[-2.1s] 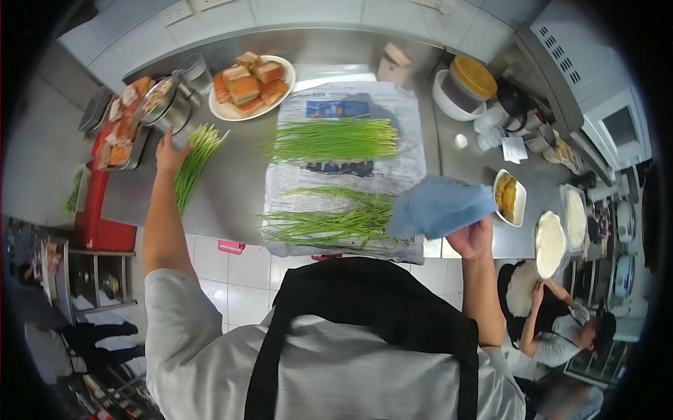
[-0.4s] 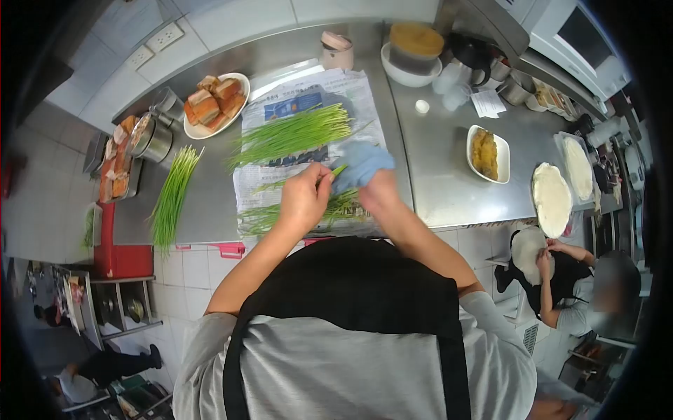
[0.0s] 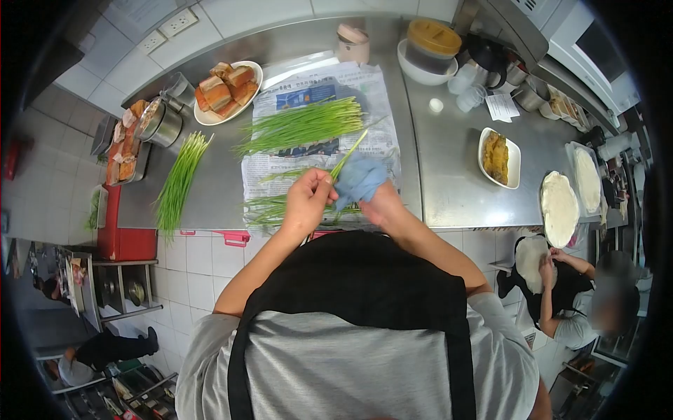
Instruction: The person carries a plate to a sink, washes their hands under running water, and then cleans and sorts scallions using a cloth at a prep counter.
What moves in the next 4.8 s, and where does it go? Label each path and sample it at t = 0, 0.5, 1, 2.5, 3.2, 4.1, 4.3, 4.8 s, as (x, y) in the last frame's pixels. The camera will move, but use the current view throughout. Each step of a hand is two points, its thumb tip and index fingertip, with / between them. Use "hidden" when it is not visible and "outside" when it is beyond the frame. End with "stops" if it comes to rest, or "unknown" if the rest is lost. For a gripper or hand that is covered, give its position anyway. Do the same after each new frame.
blue cloth: (361, 178) (391, 157) (372, 177) (438, 141) (431, 181) (443, 214) (439, 221) (451, 202)
green scallion stalk: (336, 169) (331, 172) (348, 166) (217, 158) hidden hidden hidden hidden
left hand: (329, 179)/(332, 182) (327, 183)/(323, 185) (342, 176)/(342, 177) (218, 168)/(218, 167) (199, 172)/(176, 151) (325, 116)/(325, 111) (322, 119)/(323, 112) (319, 128)/(320, 120)
right hand: (354, 168)/(353, 170) (382, 145)/(379, 149) (362, 166)/(356, 169) (450, 123)/(431, 114) (467, 162)/(435, 151) (465, 199)/(438, 190) (457, 209)/(437, 200) (460, 194)/(439, 182)

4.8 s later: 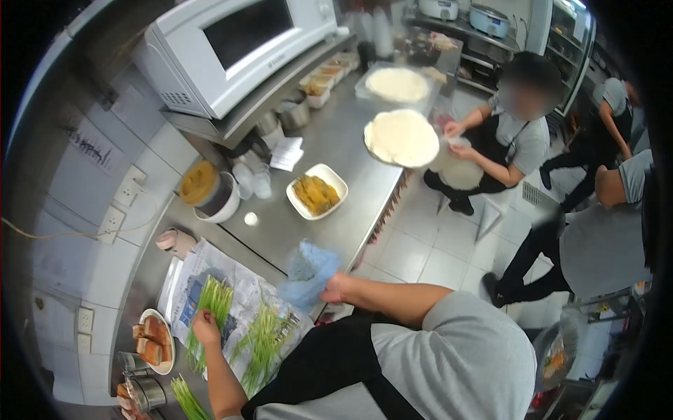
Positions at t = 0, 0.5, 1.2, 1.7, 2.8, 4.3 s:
blue cloth: (310, 275) (301, 273) (304, 276) (289, 269) (226, 322) (209, 326)
green scallion stalk: hidden (181, 314) (150, 302) (150, 276) (203, 332) (191, 383)
left hand: (213, 319)/(208, 314) (181, 318)/(180, 315) (146, 300)/(150, 298) (152, 276)/(157, 275) (212, 337)/(216, 339) (195, 390)/(198, 392)
right hand: (306, 265)/(290, 274) (299, 249)/(287, 267) (300, 242)/(285, 266) (279, 228)/(270, 254) (209, 315)/(203, 315) (196, 320)/(189, 314)

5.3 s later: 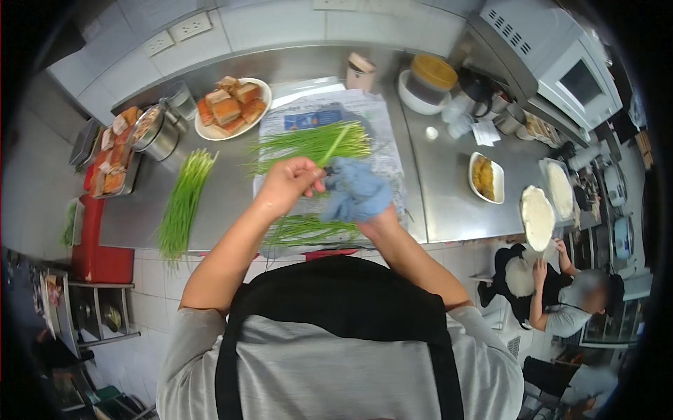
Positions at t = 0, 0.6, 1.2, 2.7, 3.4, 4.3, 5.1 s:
blue cloth: (357, 191) (375, 192) (327, 205) (414, 222) (436, 222) (419, 168) (364, 194)
green scallion stalk: (326, 157) (348, 174) (288, 158) hidden hidden hidden hidden
green scallion stalk: hidden hidden hidden hidden hidden (365, 173) (351, 175)
left hand: (316, 171)/(319, 177) (343, 186)/(345, 189) (265, 89)/(268, 90) (237, 162)/(227, 142) (337, 147)/(337, 142) (357, 178)/(358, 190) (340, 184)/(338, 184)
right hand: (353, 172)/(341, 165) (374, 172)/(365, 169) (300, 202)/(298, 192) (441, 198)/(409, 193) (452, 198)/(423, 194) (415, 154)/(402, 145) (361, 172)/(354, 168)

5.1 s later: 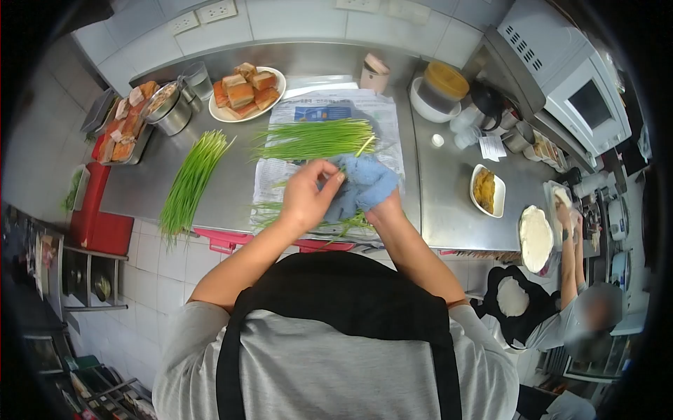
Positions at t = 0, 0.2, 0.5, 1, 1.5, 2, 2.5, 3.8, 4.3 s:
blue cloth: (361, 185) (346, 175) (316, 186) (354, 201) (398, 205) (426, 218) (437, 219) (434, 207) (392, 176)
green scallion stalk: (349, 164) (319, 179) (287, 138) (152, 106) hidden hidden hidden hidden hidden
green scallion stalk: hidden hidden hidden hidden hidden hidden hidden (354, 113) (363, 174)
left hand: (338, 171)/(335, 171) (332, 142)/(330, 142) (277, 77)/(279, 80) (157, 89)/(159, 92) (310, 130)/(312, 125) (351, 175)/(351, 160) (340, 136)/(341, 131) (355, 118)/(354, 121) (357, 183)/(355, 190)
right hand: (360, 163)/(354, 158) (339, 158)/(331, 154) (301, 177)/(295, 174) (361, 185)/(351, 182) (424, 184)/(390, 180) (450, 200)/(420, 192) (459, 202)/(429, 194) (435, 186)/(422, 175) (387, 161)/(379, 155)

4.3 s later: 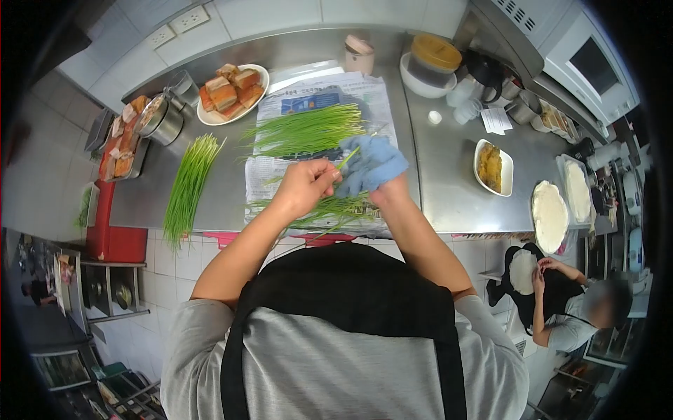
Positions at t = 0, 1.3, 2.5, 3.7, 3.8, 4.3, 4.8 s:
blue cloth: (372, 164) (369, 186) (389, 206) (386, 173) (381, 174) (373, 168) (365, 180)
green scallion stalk: (341, 165) (177, 177) hidden hidden hidden hidden hidden
green scallion stalk: hidden hidden hidden (325, 112) (324, 107) (351, 152) (344, 155)
left hand: (336, 175)/(336, 181) (189, 160)/(185, 159) (326, 116)/(325, 113) (325, 106)/(327, 110) (322, 109)/(323, 111) (347, 159)/(347, 163) (338, 161)/(340, 173)
right hand: (365, 148)/(356, 142) (405, 154)/(368, 149) (405, 187)/(382, 181) (389, 142)/(372, 138) (382, 142)/(369, 138) (371, 139)/(362, 137) (364, 149)/(357, 146)

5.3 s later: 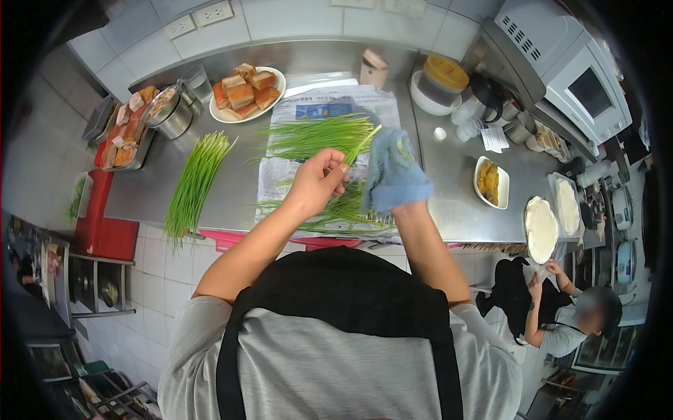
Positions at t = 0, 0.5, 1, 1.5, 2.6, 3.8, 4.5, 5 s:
blue cloth: (394, 173) (384, 168) (353, 173) (325, 194) (371, 188) (422, 189) (395, 189) (396, 197)
green scallion stalk: (350, 159) (352, 165) (339, 139) (242, 103) hidden hidden hidden hidden
green scallion stalk: hidden hidden hidden hidden hidden (335, 109) (379, 159) (380, 176)
left hand: (345, 168)/(346, 164) (347, 168)/(347, 168) (345, 113)/(346, 113) (167, 49)/(178, 45) (258, 129)/(253, 114) (329, 106)/(330, 106) (365, 144)/(365, 143) (370, 184)/(368, 180)
right hand: (398, 144)/(389, 138) (386, 141)/(380, 137) (355, 133)/(343, 128) (318, 164)/(311, 165) (408, 154)/(381, 151) (438, 156)/(409, 159) (385, 171)/(390, 155) (395, 167)/(387, 161)

